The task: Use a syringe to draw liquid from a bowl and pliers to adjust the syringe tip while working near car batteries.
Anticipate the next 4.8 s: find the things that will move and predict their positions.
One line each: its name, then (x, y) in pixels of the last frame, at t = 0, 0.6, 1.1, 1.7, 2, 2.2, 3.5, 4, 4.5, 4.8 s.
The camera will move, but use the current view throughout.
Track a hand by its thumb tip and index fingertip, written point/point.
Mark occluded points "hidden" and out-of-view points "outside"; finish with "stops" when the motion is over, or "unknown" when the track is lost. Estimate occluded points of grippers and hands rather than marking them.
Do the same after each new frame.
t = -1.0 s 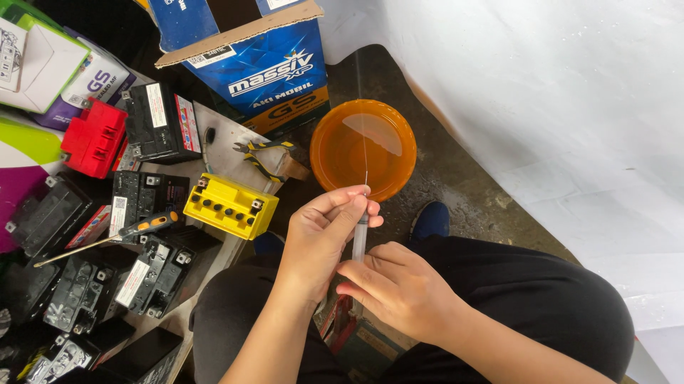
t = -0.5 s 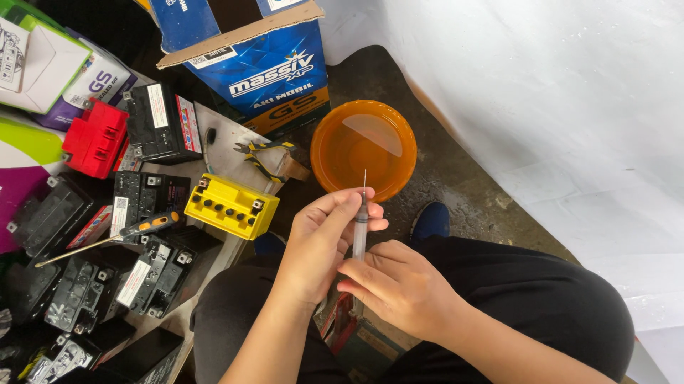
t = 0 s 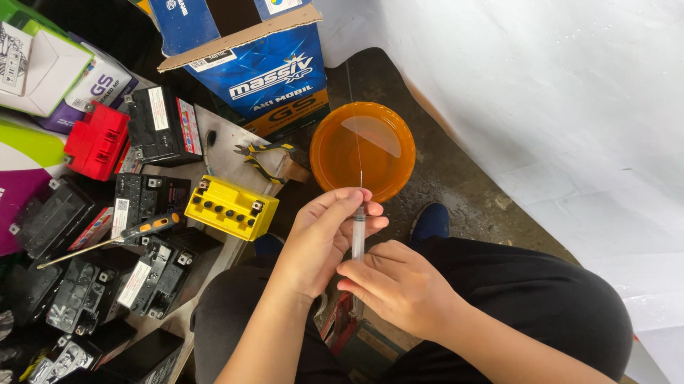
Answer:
clear plastic syringe with needle: (358, 234) (359, 234) (360, 235) (358, 232) (365, 211) (368, 199) (367, 204) (367, 206) (367, 209) (368, 211)
left hand: (350, 197)/(366, 196) (353, 195)/(363, 187) (353, 195)/(366, 186) (333, 174)/(347, 168) (361, 195)/(374, 196) (368, 189)/(375, 192) (370, 201)/(377, 206) (369, 197)/(377, 204) stops
right hand: (342, 282)/(339, 269) (341, 283)/(342, 271) (341, 283)/(341, 270) (344, 282)/(343, 264) (355, 248)/(354, 235) (365, 230)/(360, 220) (371, 217)/(380, 228) (368, 221)/(381, 235) (368, 228)/(384, 248) (366, 234)/(384, 258)

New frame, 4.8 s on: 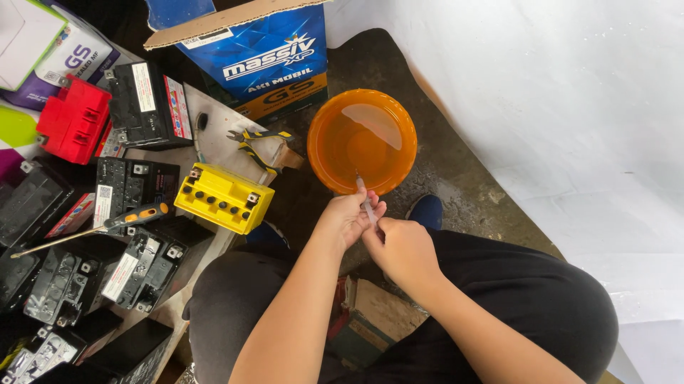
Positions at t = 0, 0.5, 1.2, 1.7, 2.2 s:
clear plastic syringe with needle: (366, 201) (366, 191) (348, 264) (308, 295) (288, 282)
left hand: (360, 185)/(368, 192) (360, 177)/(371, 181) (344, 301)/(330, 255) (296, 354)/(274, 291) outside/(243, 322)
right hand: (366, 226)/(383, 250) (377, 226)/(378, 244) (347, 350)/(352, 298) (315, 364)/(288, 329) (305, 378)/(291, 299)

